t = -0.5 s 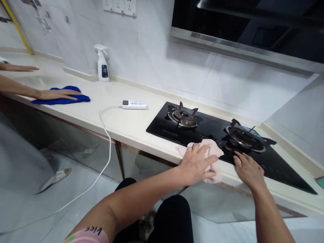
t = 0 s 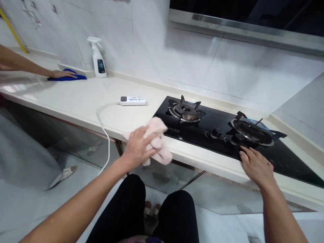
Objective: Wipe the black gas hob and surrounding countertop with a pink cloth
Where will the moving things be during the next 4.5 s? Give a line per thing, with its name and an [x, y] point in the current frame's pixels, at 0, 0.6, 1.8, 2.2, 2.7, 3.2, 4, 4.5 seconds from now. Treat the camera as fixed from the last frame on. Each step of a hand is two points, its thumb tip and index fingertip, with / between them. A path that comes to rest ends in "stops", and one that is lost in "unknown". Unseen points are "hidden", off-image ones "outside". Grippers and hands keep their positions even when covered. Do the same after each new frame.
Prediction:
pink cloth: [152, 140] [160, 142] [196, 158] [290, 194] [153, 142] [136, 155] [209, 181] [148, 160]
left hand: [157, 147]/[158, 135] [167, 149]/[168, 136] [149, 119]/[150, 121] [154, 125]/[155, 123] [152, 123]/[155, 124] [153, 123]/[155, 125] [155, 128]/[155, 125] [155, 128]/[155, 125]
right hand: [241, 152]/[240, 147] [241, 151]/[240, 147] [199, 153]/[197, 145] [290, 176]/[298, 177] [152, 148]/[155, 140] [132, 163]/[129, 161] [203, 180]/[203, 180] [138, 162]/[135, 159]

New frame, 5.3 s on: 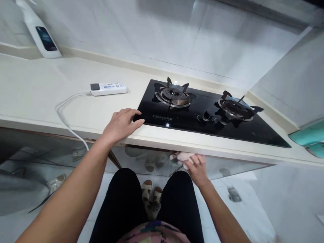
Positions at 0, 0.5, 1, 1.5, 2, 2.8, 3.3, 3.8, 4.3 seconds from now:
pink cloth: [183, 159] [160, 157] [195, 161] [222, 165] [193, 160] [225, 145] [260, 146] [272, 146] [214, 145]
left hand: [143, 120]/[142, 116] [143, 119]/[141, 115] [143, 119]/[141, 115] [142, 119]/[140, 115] [142, 118]/[140, 114] [198, 140]/[196, 128] stops
right hand: [186, 162]/[182, 162] [157, 160]/[153, 159] [195, 162]/[196, 163] [218, 164]/[223, 162] [197, 164]/[197, 161] [207, 138]/[207, 131] [258, 131]/[259, 130] [272, 131]/[269, 131] [207, 136]/[202, 129]

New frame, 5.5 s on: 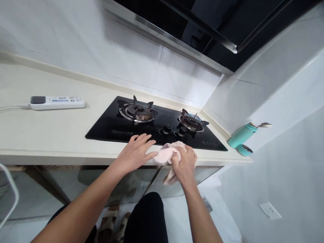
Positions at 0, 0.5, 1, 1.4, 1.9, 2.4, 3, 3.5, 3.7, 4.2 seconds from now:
pink cloth: [173, 159] [210, 159] [189, 159] [175, 148] [171, 161] [170, 155] [44, 164] [159, 159] [173, 159] [82, 160]
left hand: [155, 151]/[155, 142] [155, 152]/[155, 143] [158, 152]/[155, 143] [155, 146]/[155, 142] [156, 145]/[156, 137] [182, 164]/[183, 154] [82, 161]/[79, 143] [178, 164]/[177, 159] [187, 164]/[190, 160] [102, 167]/[103, 143]
right hand: [178, 153]/[177, 147] [215, 155]/[215, 151] [194, 154]/[193, 151] [180, 142]/[177, 140] [195, 137]/[189, 135] [191, 143]/[191, 139] stops

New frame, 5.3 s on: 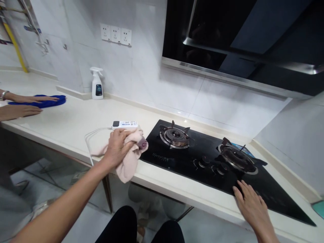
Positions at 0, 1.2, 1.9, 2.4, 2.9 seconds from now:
pink cloth: [128, 151] [184, 160] [123, 153] [142, 170] [149, 177]
left hand: [133, 142]/[134, 134] [200, 171]/[200, 161] [136, 149]/[136, 143] [154, 175]/[155, 164] [152, 188]/[156, 174]

